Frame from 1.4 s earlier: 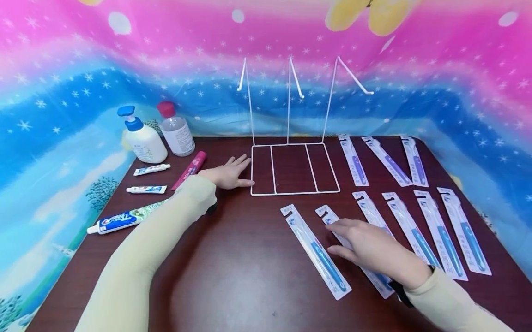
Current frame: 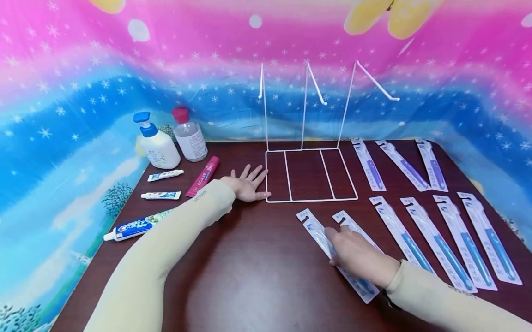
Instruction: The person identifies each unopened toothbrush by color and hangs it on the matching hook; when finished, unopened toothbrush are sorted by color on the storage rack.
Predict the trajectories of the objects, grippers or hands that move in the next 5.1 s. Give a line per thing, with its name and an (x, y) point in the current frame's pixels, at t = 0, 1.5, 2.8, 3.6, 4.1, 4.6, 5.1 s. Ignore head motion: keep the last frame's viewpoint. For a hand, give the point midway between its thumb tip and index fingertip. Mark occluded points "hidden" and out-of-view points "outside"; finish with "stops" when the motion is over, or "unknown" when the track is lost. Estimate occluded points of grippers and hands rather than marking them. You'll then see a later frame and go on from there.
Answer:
packaged blue toothbrush: (334, 253) (382, 167) (365, 121) (355, 100) stops
right hand: (325, 249) (364, 170) (354, 124) (345, 104) (352, 103) (376, 156) (356, 233)

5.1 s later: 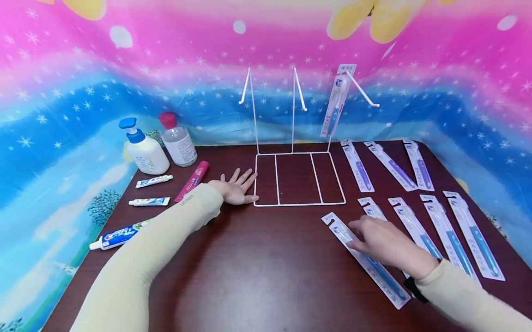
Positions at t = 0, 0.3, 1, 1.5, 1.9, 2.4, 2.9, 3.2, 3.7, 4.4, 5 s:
packaged blue toothbrush: (366, 260) (365, 260) (365, 263) (359, 241) (369, 192) (382, 153) (379, 145) (376, 143) (366, 126) (346, 107) (343, 108)
right hand: (344, 235) (347, 249) (348, 253) (347, 238) (362, 198) (372, 158) (370, 148) (368, 145) (357, 128) (336, 109) (346, 118)

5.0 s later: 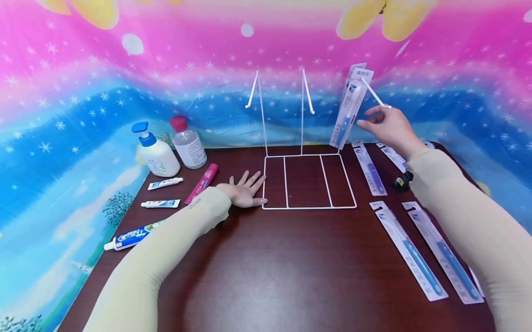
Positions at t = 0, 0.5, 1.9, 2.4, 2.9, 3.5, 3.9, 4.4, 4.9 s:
packaged blue toothbrush: (408, 251) (408, 251) (406, 253) (402, 191) (402, 156) (393, 146) (379, 142) (364, 122) (358, 113)
right hand: (357, 119) (384, 202) (392, 245) (392, 200) (390, 165) (383, 154) (370, 148) (352, 126) (345, 119)

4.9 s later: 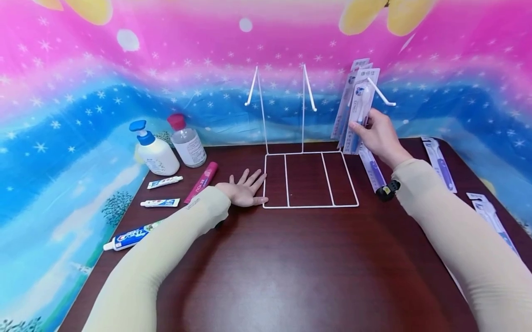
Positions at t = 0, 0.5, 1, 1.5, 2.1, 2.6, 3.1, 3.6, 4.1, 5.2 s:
packaged blue toothbrush: (447, 253) (447, 253) (447, 253) (444, 253) (423, 242) (420, 176) (406, 151) (398, 143) (386, 141) (362, 115)
right hand: (348, 116) (363, 124) (414, 201) (427, 242) (407, 238) (406, 181) (392, 154) (382, 146) (374, 141) (349, 118)

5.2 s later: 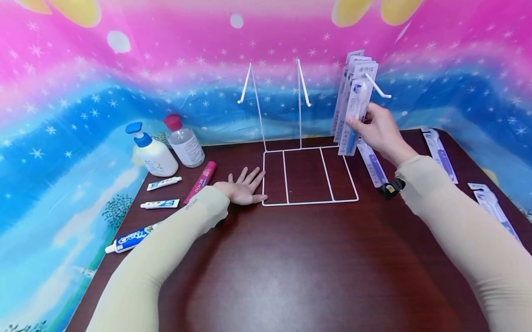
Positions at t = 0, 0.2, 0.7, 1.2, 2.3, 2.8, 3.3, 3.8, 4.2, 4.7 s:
packaged blue toothbrush: (476, 240) (476, 240) (476, 240) (477, 238) (470, 234) (436, 179) (404, 143) (393, 139) (384, 136) (372, 121)
right hand: (345, 112) (349, 116) (413, 156) (462, 218) (452, 223) (426, 184) (392, 151) (382, 144) (373, 140) (359, 125)

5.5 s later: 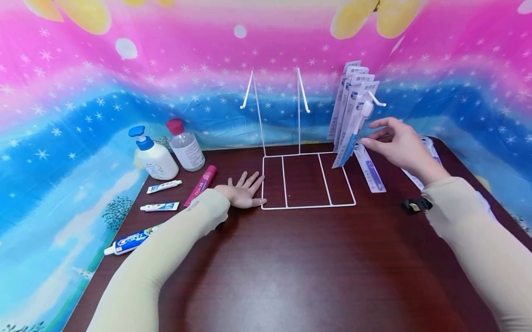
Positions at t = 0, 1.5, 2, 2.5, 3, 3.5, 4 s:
packaged blue toothbrush: hidden hidden (496, 228) (481, 185) (420, 153) (395, 144) (384, 142)

